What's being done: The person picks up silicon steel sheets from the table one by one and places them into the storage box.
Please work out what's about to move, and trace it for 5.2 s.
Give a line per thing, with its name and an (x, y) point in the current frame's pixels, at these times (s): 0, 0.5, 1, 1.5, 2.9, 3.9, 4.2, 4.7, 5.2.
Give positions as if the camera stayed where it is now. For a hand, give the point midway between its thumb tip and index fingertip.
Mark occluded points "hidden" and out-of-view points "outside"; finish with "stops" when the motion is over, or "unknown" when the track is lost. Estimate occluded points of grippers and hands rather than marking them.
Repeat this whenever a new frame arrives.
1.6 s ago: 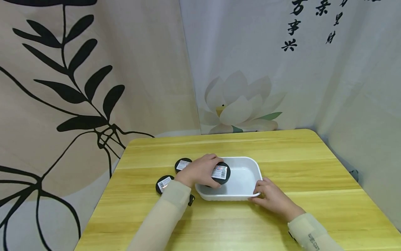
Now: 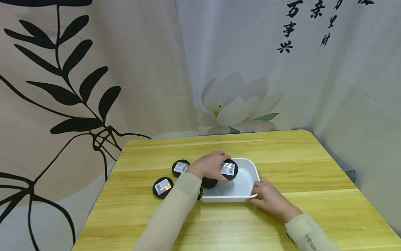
black disc with barcode label: (228, 169) (231, 168) (233, 167) (234, 168) (240, 174) (242, 178) stops
left hand: (226, 170) (229, 169) (232, 168) (232, 169) (236, 175) (238, 180) (237, 181) (238, 181) (241, 178)

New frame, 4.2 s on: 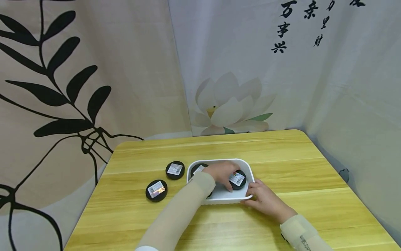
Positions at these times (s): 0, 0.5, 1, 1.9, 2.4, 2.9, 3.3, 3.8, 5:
left hand: (232, 182) (233, 182) (236, 179) (236, 169) (232, 167) (228, 168) (222, 170) (215, 173) (198, 179)

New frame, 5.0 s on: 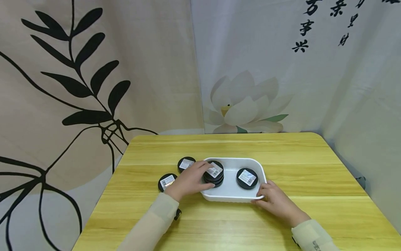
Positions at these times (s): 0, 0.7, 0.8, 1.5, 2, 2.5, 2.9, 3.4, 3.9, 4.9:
left hand: (210, 175) (204, 177) (203, 177) (198, 176) (193, 177) (186, 179) (182, 179) (176, 180) (171, 182) (167, 185)

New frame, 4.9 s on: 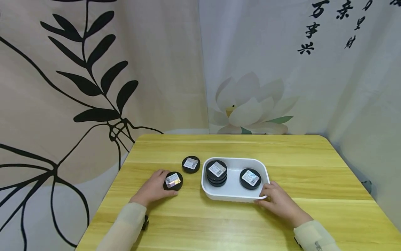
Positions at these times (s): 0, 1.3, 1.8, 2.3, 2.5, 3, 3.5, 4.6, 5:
black disc with shiny barcode label: (173, 181) (177, 181) (179, 180) (180, 179) (183, 180) (187, 178) (191, 177) (200, 168) (204, 166)
left hand: (171, 182) (171, 181) (172, 181) (173, 178) (174, 177) (179, 176) (182, 173) (191, 170) (195, 169)

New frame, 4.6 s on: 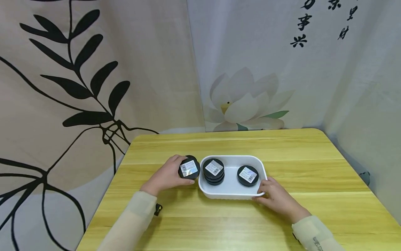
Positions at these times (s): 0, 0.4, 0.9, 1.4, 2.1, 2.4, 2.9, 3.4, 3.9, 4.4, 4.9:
black disc with shiny barcode label: (189, 169) (193, 168) (198, 166) (201, 165) (207, 163) (211, 163) (217, 162) (222, 161) (228, 161) (234, 163) (239, 164)
left hand: (187, 169) (191, 168) (196, 167) (199, 166) (205, 163) (208, 163) (215, 162) (220, 161) (226, 161) (231, 163) (237, 165)

